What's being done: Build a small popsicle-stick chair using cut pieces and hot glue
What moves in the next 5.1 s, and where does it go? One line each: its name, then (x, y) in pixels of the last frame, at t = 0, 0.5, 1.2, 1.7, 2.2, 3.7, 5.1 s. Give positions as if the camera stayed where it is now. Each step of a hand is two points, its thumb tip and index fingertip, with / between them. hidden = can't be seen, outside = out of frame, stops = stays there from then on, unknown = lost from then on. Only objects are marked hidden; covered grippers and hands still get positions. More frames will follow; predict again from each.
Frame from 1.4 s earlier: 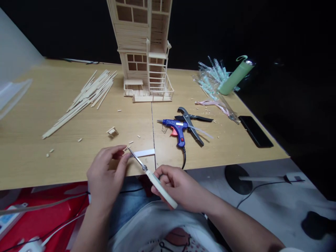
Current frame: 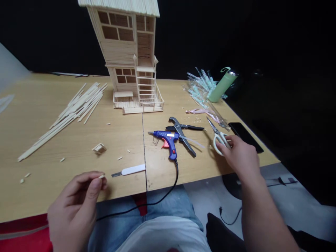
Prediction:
white-handled scissors: (218, 137) (223, 143) stops
white craft knife: (130, 170) (130, 170) (131, 169) (123, 192) (123, 192) (122, 195) (114, 193)
small cut wooden stick piece: (102, 176) (111, 184) (106, 191) (116, 192) (117, 192) (118, 197) (108, 194)
left hand: (102, 177)/(100, 175) (109, 183)/(108, 184) (107, 189)/(108, 190) (116, 192)/(117, 193) (115, 191)/(117, 193) (116, 195)/(117, 199) (109, 195)/(110, 197)
right hand: (217, 143)/(222, 140) (197, 146)/(195, 143) (133, 176)/(130, 175) (122, 196)/(120, 205) (122, 196)/(120, 206) (121, 202)/(129, 208) (115, 199)/(121, 203)

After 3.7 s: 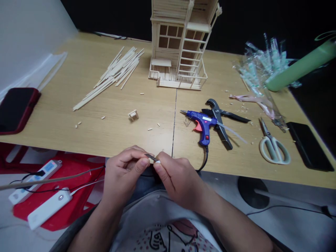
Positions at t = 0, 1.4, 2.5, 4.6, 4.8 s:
white craft knife: (155, 160) (148, 156) (149, 158) (148, 156) (146, 155)
small cut wooden stick piece: (151, 160) (143, 155) (144, 156) (145, 155) (143, 153)
left hand: (149, 158)/(149, 162) (145, 156)/(143, 158) (146, 156)/(145, 157) (149, 156)/(145, 156) (144, 153)/(140, 153)
right hand: (153, 165)/(158, 173) (148, 161)/(150, 167) (148, 162)/(151, 166) (146, 163)/(148, 163) (144, 161)/(146, 159)

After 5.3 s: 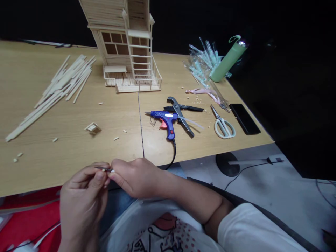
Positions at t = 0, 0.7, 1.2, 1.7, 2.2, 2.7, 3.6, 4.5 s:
white craft knife: (110, 170) (115, 166) (115, 169) (114, 170) (113, 167) (111, 174) (111, 177) (114, 176)
small cut wooden stick piece: (104, 170) (109, 165) (109, 169) (105, 170) (104, 166) (103, 178) stops
left hand: (107, 170)/(102, 171) (111, 167)/(109, 168) (109, 170)/(110, 173) (105, 170)/(106, 175) (100, 170)/(100, 163) (103, 175)/(102, 179) (105, 175)/(103, 182) (101, 178)/(102, 183)
right hand: (108, 179)/(111, 174) (113, 171)/(116, 173) (111, 174)/(117, 179) (111, 176)/(117, 178) (109, 171)/(115, 179) (107, 179)/(115, 184) (108, 182)/(115, 185) (112, 182)/(118, 182)

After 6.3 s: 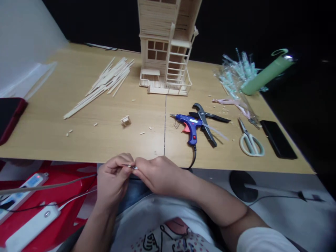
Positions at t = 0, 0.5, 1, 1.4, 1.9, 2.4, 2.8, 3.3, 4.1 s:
white craft knife: (134, 167) (135, 164) (139, 151) (136, 152) (136, 153) (140, 151) (140, 151) (142, 151) (141, 156)
small cut wooden stick piece: (130, 167) (132, 162) (132, 152) (129, 153) (131, 153) (135, 152) (136, 152) (138, 152) (136, 155)
left hand: (132, 167)/(132, 168) (135, 163)/(133, 163) (124, 148)/(128, 145) (123, 154)/(125, 154) (129, 153)/(128, 154) (132, 151)/(131, 152) (134, 150)/(133, 151) (136, 151)/(134, 152) (134, 153)/(134, 151)
right hand: (131, 175)/(135, 170) (131, 171)/(135, 164) (138, 154)/(143, 154) (135, 154)/(143, 152) (140, 153)/(140, 155) (142, 151)/(143, 155) (144, 151)/(144, 154) (146, 152)/(146, 155) (142, 158)/(141, 161)

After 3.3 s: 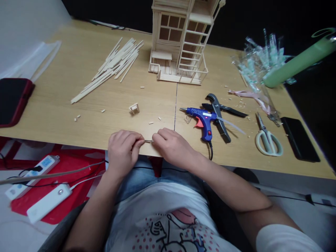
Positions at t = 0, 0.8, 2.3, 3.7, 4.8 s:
right hand: (154, 142)/(154, 145) (153, 148)/(151, 151) (149, 150)/(144, 153) (149, 140)/(149, 145) (148, 147)/(147, 150)

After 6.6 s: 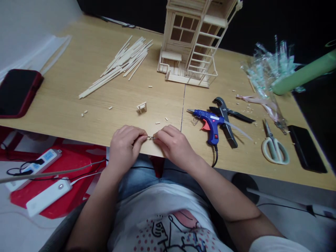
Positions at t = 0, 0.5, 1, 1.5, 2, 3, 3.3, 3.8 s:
white craft knife: (153, 138) (152, 138) (152, 138) (152, 137) (155, 133) (161, 123) stops
small cut wooden stick piece: (150, 138) (150, 138) (150, 138) (151, 137) (153, 137) (153, 133) (148, 128) (138, 103)
left hand: (147, 136)/(146, 138) (146, 137)/(146, 139) (146, 137)/(146, 139) (142, 133)/(144, 131) (151, 136)/(150, 138) (150, 131)/(148, 135) (145, 124)/(144, 125) (139, 107)/(135, 107)
right hand: (155, 138)/(155, 143) (155, 138)/(155, 144) (154, 139)/(154, 144) (156, 138)/(155, 143) (156, 137)/(155, 142) (156, 134)/(153, 137) (156, 130)/(154, 133) (159, 129)/(157, 131)

